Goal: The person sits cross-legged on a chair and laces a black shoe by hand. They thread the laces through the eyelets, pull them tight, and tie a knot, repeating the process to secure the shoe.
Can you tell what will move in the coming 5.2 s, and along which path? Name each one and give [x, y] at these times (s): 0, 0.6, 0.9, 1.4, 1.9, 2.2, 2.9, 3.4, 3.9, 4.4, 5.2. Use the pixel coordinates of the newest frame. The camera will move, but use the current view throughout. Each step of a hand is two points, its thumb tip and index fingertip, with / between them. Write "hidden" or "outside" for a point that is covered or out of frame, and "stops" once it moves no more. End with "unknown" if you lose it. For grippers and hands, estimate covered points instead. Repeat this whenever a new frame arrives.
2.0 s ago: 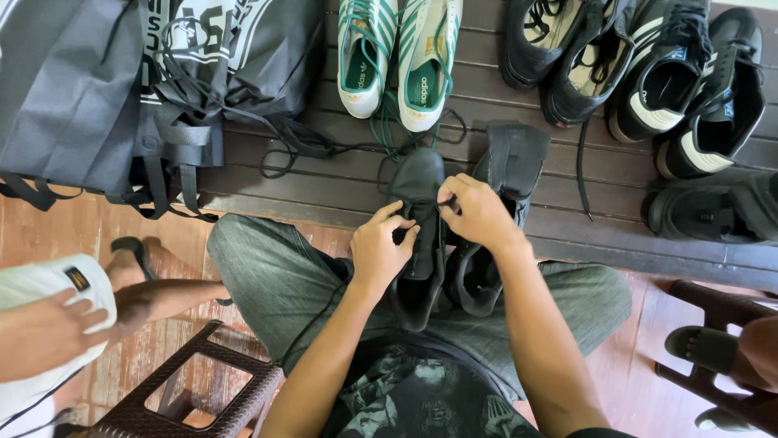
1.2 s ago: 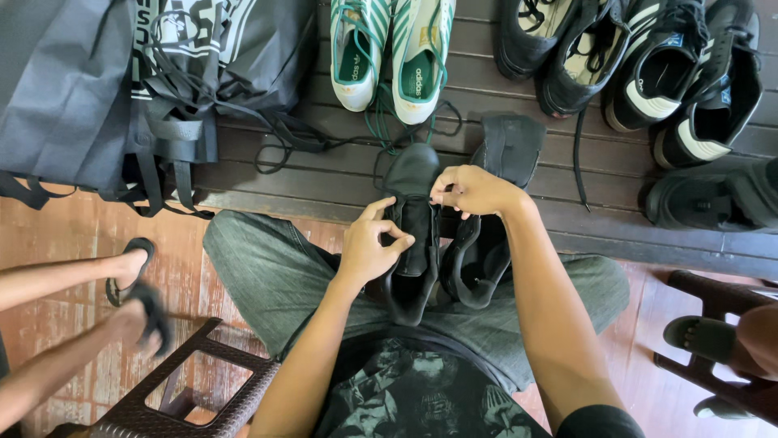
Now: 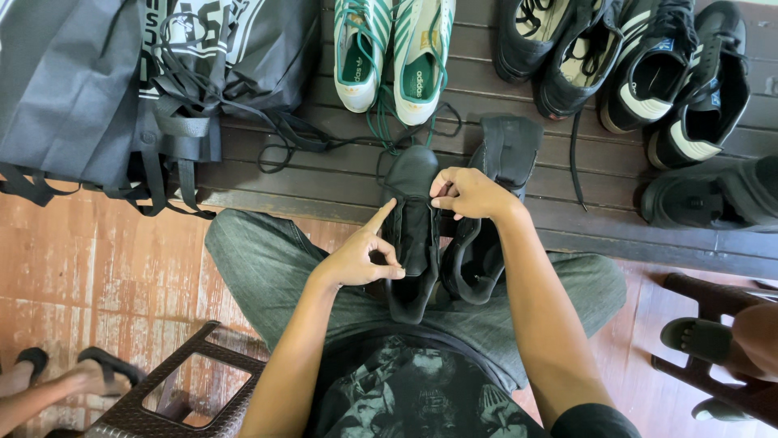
black shoelace: [417, 200] [415, 204] [415, 205] [405, 207] [335, 215] [297, 225] [292, 213] [272, 221] [277, 204] [349, 187] [372, 187]
left hand: [402, 279]/[403, 272] [400, 269]/[397, 269] [395, 249]/[391, 248] [387, 205]/[383, 202] [287, 223]/[282, 231] [289, 220]/[282, 235] [202, 258]/[214, 258] [188, 281]/[184, 279] [266, 254]/[260, 254] [393, 195]/[388, 200] [407, 193]/[395, 195]
right hand: [436, 206]/[437, 199] [433, 212]/[439, 206] [437, 212]/[442, 213] [435, 235]/[427, 225] [414, 213]/[401, 206] [307, 226]/[311, 216] [376, 174]/[380, 182] [376, 151]/[376, 163] [384, 145]/[386, 123] [412, 216]/[415, 213] [409, 214]/[408, 203]

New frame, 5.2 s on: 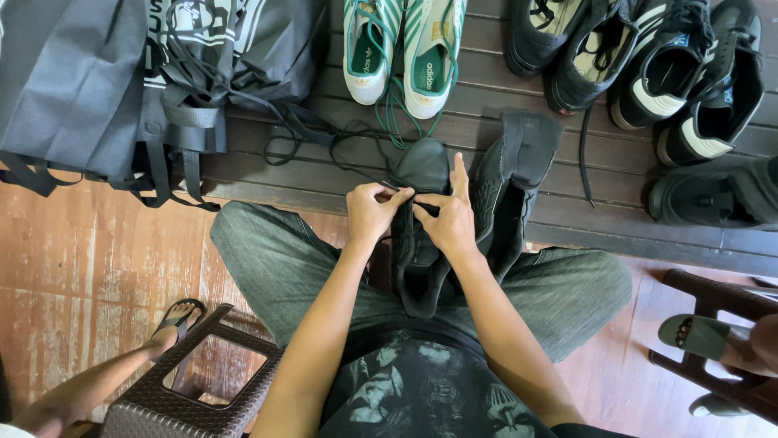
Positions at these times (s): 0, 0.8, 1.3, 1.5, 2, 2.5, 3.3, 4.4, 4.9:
black shoe with tongue folded out: [507, 200] [500, 207] [512, 190] [524, 157] stops
black shoelace: [379, 183] [376, 167] [375, 165] [379, 166] [382, 166] [379, 169] [399, 185] [480, 283] [517, 319]
left hand: [414, 188]/[402, 190] [419, 185]/[403, 186] [415, 181]/[410, 181] [421, 184]/[414, 185] [421, 192]/[414, 190] [415, 182]/[409, 183] [426, 207]/[413, 192] [411, 205]/[411, 189] [412, 205]/[412, 187]
right hand: [416, 209]/[415, 199] [485, 226]/[527, 191] [542, 215]/[553, 166] [554, 190]/[559, 148] [435, 231]/[438, 209] [427, 203]/[425, 192] [428, 209]/[426, 206] [544, 361]/[551, 371] outside

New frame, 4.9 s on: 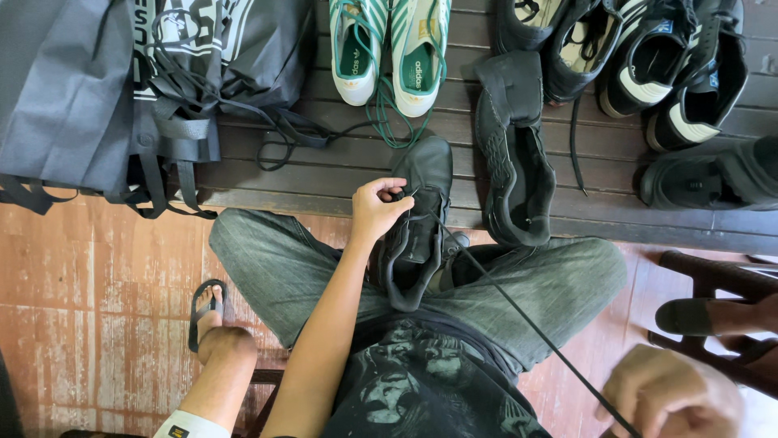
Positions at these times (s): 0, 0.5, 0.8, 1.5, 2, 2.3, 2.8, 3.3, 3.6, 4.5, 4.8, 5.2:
black shoelace: [517, 309] [535, 311] [541, 305] [461, 245] [432, 209] [431, 210] [425, 205] [405, 197] [403, 196] [411, 193] [412, 196] [423, 203]
left hand: [408, 201]/[408, 184] [415, 201]/[406, 183] [414, 203]/[412, 186] [412, 204]/[418, 191] [423, 219]/[417, 214] [413, 213]/[408, 215] [411, 217]/[405, 217] [411, 219]/[387, 201] [408, 213]/[398, 189] [410, 201]/[400, 187] stops

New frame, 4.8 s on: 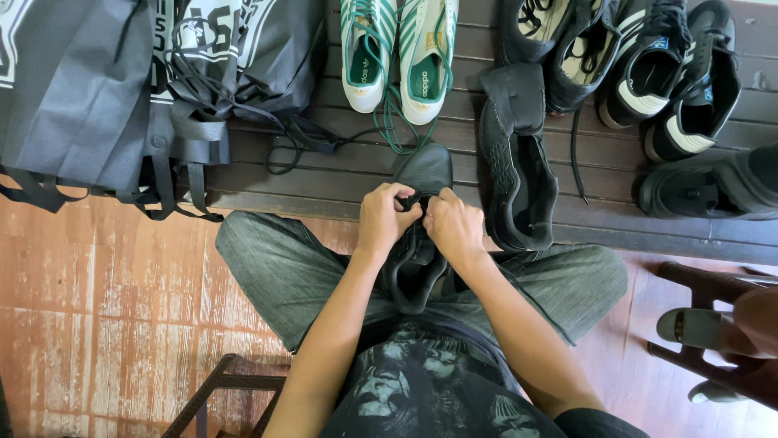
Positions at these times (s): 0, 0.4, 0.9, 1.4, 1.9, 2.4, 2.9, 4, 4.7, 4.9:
left hand: [416, 206]/[411, 194] [414, 200]/[411, 197] [416, 191]/[417, 196] [414, 187]/[414, 191] [414, 189]/[405, 198] [412, 191]/[408, 184] [418, 193]/[414, 189] [421, 202]/[416, 194] [418, 213]/[418, 193] [418, 212]/[417, 190]
right hand: [429, 218]/[435, 217] [441, 220]/[448, 214] [441, 228]/[450, 215] [433, 234]/[450, 212] [434, 234]/[450, 211] [434, 232]/[450, 210] [427, 211]/[432, 206] [434, 211]/[441, 216] [446, 212]/[456, 225] [447, 209]/[454, 223]

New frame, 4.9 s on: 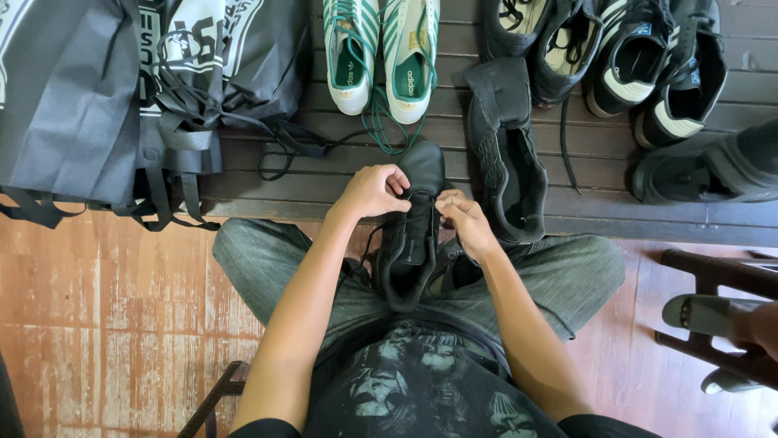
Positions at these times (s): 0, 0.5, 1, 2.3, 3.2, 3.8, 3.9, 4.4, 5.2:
black shoelace: [421, 207] [427, 208] [442, 219] [408, 198] [402, 198] [401, 202] [402, 202] [442, 204] [480, 192]
left hand: [408, 210]/[406, 188] [412, 215]/[381, 203] [415, 250]/[397, 230] [291, 215]/[298, 223] [254, 238]/[262, 249] [213, 247]/[226, 256] [209, 246]/[222, 258] [321, 192]/[321, 177] [439, 161]/[442, 174]
right hand: [437, 206]/[446, 219] [445, 209]/[448, 222] [469, 230]/[465, 234] [500, 204]/[487, 206] [514, 220]/[506, 225] [538, 240]/[532, 246] [544, 237]/[540, 243] [546, 232]/[542, 239] [555, 230]/[551, 225]

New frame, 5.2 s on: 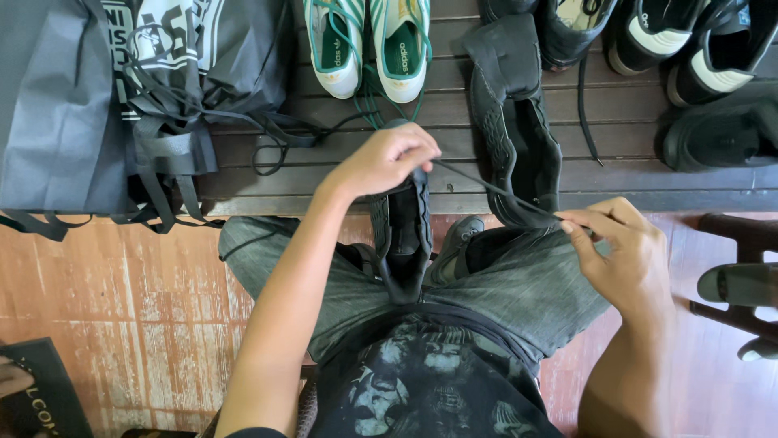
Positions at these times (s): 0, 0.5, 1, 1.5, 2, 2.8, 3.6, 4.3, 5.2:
black shoelace: [480, 181] [476, 176] [471, 143] [472, 160] [466, 172] [444, 188] [379, 228] [349, 251] [327, 262]
left hand: [432, 150]/[438, 164] [398, 120]/[407, 139] [403, 187]/[407, 178] [418, 198]/[417, 192] [422, 197]/[420, 192] [424, 194]/[416, 196] [331, 256]/[329, 256] [244, 329]/[246, 321] [200, 353]/[201, 343]
right hand: [567, 221]/[562, 214] [586, 250]/[585, 243] [462, 205]/[467, 200] [438, 196]/[452, 195] [436, 193]/[448, 195] [422, 204]/[433, 193] [421, 209]/[449, 205] [421, 208]/[436, 200] [419, 210]/[422, 207]

